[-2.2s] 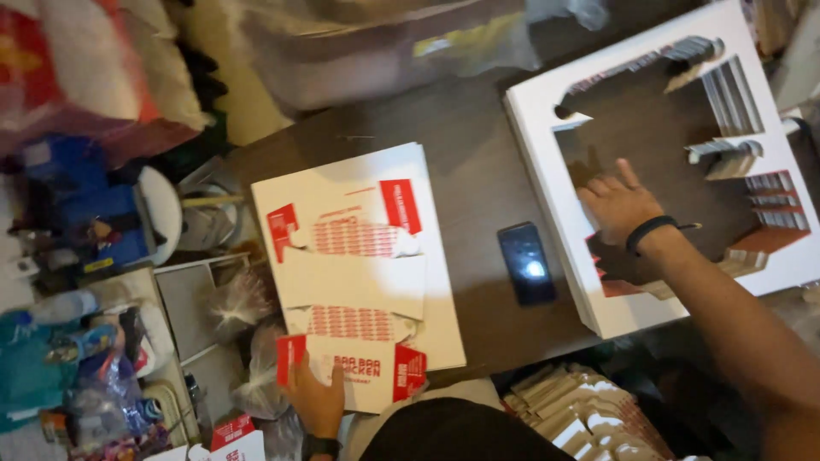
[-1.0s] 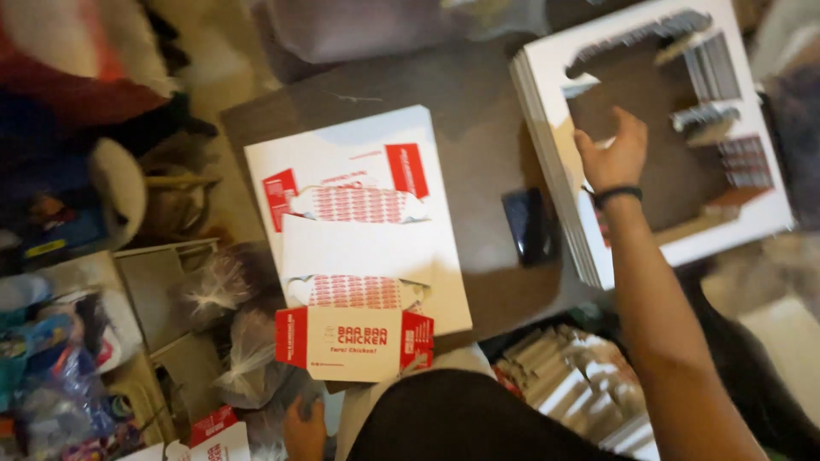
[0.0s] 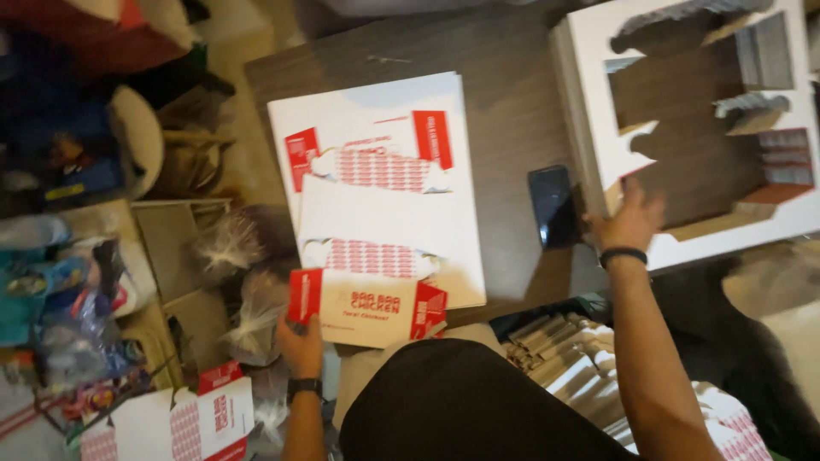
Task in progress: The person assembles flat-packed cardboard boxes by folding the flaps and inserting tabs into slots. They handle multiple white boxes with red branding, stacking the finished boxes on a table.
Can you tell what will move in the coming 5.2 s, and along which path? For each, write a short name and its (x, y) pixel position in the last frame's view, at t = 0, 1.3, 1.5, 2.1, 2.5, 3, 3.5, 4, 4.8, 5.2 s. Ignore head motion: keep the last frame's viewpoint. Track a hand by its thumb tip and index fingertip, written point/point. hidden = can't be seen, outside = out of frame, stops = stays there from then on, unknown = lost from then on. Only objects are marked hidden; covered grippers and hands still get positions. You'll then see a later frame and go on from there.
flat red and white box blanks: (372, 237) (548, 460) outside outside stops
bundle of printed die-cut cardboard sheets: (378, 186) (378, 186) (378, 186) (394, 186) (393, 198) (449, 275) (404, 341) (408, 298) (412, 300) (411, 312)
white cardboard offcut frame: (698, 128) (648, 240) stops
left hand: (313, 318)/(295, 306) (413, 450)/(413, 430) outside (323, 278)/(311, 262) (322, 282)/(312, 273) (339, 363)/(341, 368) (252, 261)/(234, 247) (260, 274)/(230, 229) (256, 255)/(243, 229) (259, 259)/(250, 240)
right hand: (588, 218)/(630, 180) outside outside (479, 311)/(500, 302) (443, 301)/(474, 297) (452, 356)/(469, 353) (488, 450)/(490, 440) (467, 377)/(498, 345) (468, 363)/(487, 358) (467, 373)/(476, 361)

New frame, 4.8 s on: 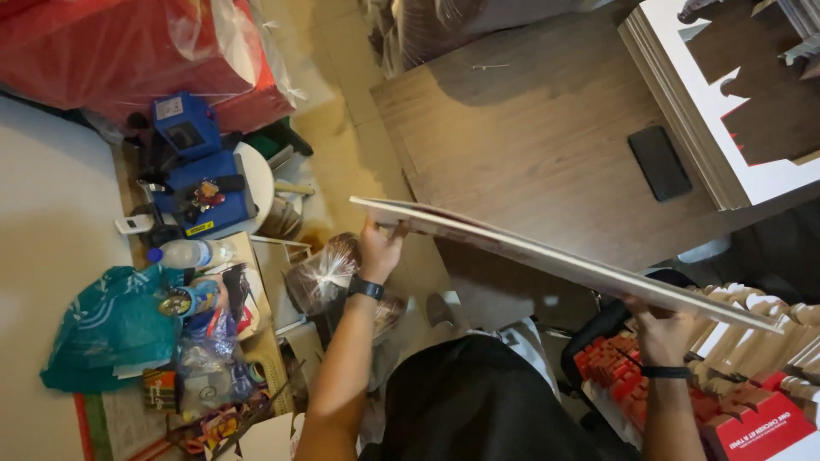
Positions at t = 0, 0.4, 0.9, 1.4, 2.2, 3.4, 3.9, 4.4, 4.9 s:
bundle of printed die-cut cardboard sheets: (545, 260) (544, 266) (481, 300) (476, 279) (516, 237) (544, 244) (555, 256) (554, 274) (549, 178)
single printed cardboard sheet: hidden hidden hidden hidden hidden (544, 227) (571, 155) stops
left hand: (409, 221)/(388, 208) (410, 226)/(394, 218) (378, 276)/(379, 271) (377, 260)/(378, 259) (386, 222)/(383, 217) (406, 225)/(392, 220) (391, 234)/(376, 236) (390, 241)/(377, 235) (440, 197)/(411, 181)
right hand: (628, 297)/(645, 290) (630, 306)/(634, 296) (623, 366)/(617, 343) (630, 364)/(623, 339) (631, 311)/(636, 302) (622, 303)/(679, 277) (619, 329)/(633, 324) (623, 360)/(624, 341) (579, 277)/(586, 268)

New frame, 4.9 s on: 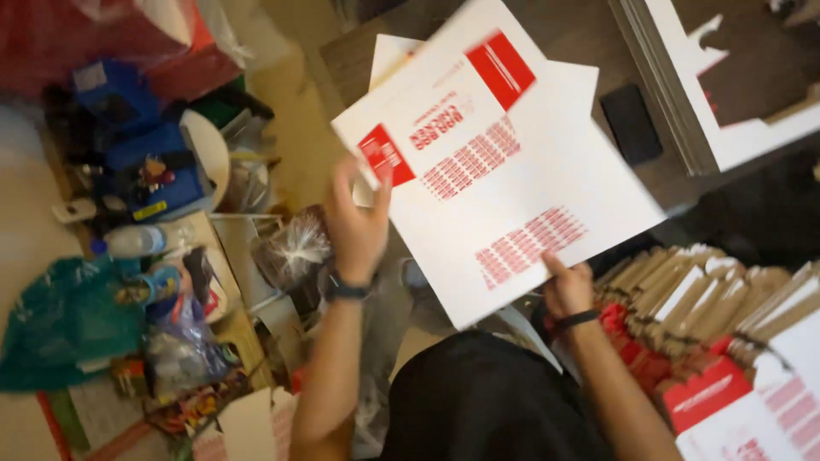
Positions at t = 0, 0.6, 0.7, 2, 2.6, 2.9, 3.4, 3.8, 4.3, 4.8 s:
bundle of printed die-cut cardboard sheets: (493, 173) (475, 180) (475, 183) (462, 200) (453, 206) (448, 205) (442, 206) (443, 206) (454, 202) (450, 204)
left hand: (392, 182)/(358, 165) (433, 264)/(422, 273) (429, 254)/(407, 265) (408, 302)/(398, 309) (435, 293)/(421, 310) (438, 287)/(420, 301) (417, 285)/(398, 301) (429, 299)/(399, 314) (408, 323)/(367, 331) (503, 292)/(519, 229)
right hand: (545, 251)/(553, 241) (506, 297)/(515, 306) (483, 279)/(496, 288) (443, 253)/(456, 262) (445, 297)/(458, 293) (449, 296)/(459, 284) (409, 292)/(435, 294) (405, 300)/(428, 297) (513, 250)/(513, 256) (545, 297)/(535, 297)

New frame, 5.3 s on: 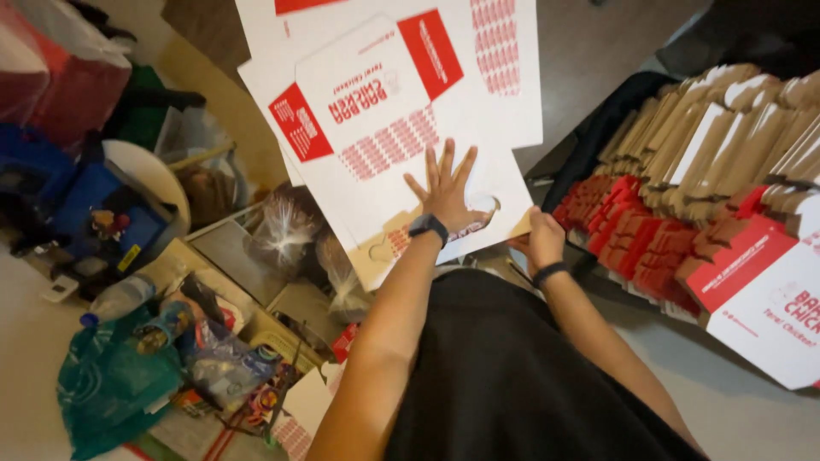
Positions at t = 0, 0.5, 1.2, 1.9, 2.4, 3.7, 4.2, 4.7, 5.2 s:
bundle of printed die-cut cardboard sheets: (391, 147) (389, 138) (380, 144) (392, 138) (384, 146) (395, 137) (398, 139) (399, 140) (400, 132)
left hand: (488, 211)/(474, 145) (490, 203)/(476, 145) (475, 165)/(431, 121) (461, 205)/(458, 164) (447, 228)/(433, 206) (388, 94)/(364, 80) (500, 172)/(456, 115) (495, 168)/(464, 106) (495, 164)/(466, 107)
right hand: (534, 205)/(530, 209) (496, 200)/(510, 208) (493, 203)/(500, 208) (504, 176)/(505, 176) (561, 138)/(530, 160) (494, 167)/(498, 164) (512, 171)/(520, 173) (491, 122)/(497, 132) (505, 96)/(508, 127)

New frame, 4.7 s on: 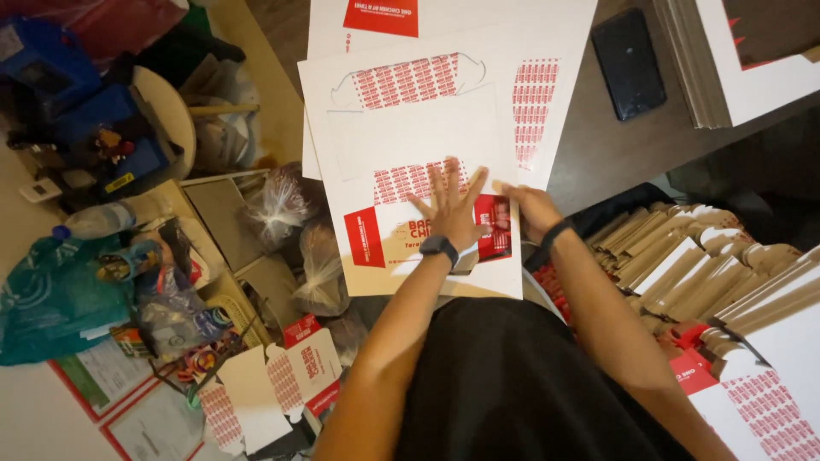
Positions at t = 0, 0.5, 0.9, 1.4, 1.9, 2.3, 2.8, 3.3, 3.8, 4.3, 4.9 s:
bundle of printed die-cut cardboard sheets: (413, 173) (416, 167) (419, 168) (420, 170) (408, 165) (405, 167) (418, 163) (442, 163) (428, 171) (419, 173) (414, 175)
left hand: (489, 228)/(479, 167) (490, 225)/(482, 167) (491, 223)/(484, 181) (486, 226)/(482, 171) (481, 140)/(442, 101) (471, 143)/(448, 107) (462, 198)/(457, 155) (369, 192)/(337, 179) (364, 211)/(357, 215) (344, 183)/(342, 185) (342, 174)/(341, 186)
right hand: (499, 187)/(501, 195) (518, 169)/(512, 198) (494, 184)/(498, 187) (508, 191)/(506, 186) (498, 194)/(507, 178) (486, 202)/(496, 184) (497, 203)/(498, 196) (520, 203)/(538, 193) (363, 170)/(369, 194) (357, 192)/(369, 214) (358, 191)/(368, 213)

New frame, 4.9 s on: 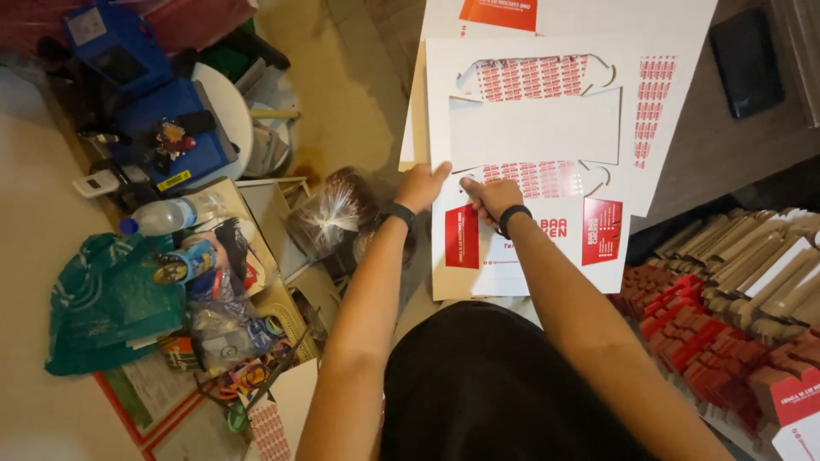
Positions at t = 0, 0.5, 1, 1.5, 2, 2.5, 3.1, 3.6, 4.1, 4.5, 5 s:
bundle of printed die-cut cardboard sheets: (530, 166) (539, 166) (539, 172) (530, 170) (546, 167) (548, 162) (561, 139) (562, 133) (565, 135) (563, 136) (552, 135)
left hand: (453, 164)/(440, 180) (449, 209)/(444, 200) (447, 227)/(443, 223) (447, 243)/(435, 240) (444, 225)/(436, 228) (458, 248)/(446, 249) (457, 236)/(463, 244) (437, 228)/(434, 237) (442, 209)/(435, 225) (451, 195)/(440, 210) (433, 201)/(435, 206)
right hand: (465, 184)/(473, 207) (471, 193)/(475, 211) (458, 218)/(467, 233) (458, 240)/(471, 253) (459, 218)/(477, 233) (463, 228)/(474, 242) (477, 226)/(497, 240) (478, 212)/(492, 227) (456, 209)/(471, 221) (451, 206)/(468, 218) (452, 201)/(472, 211)

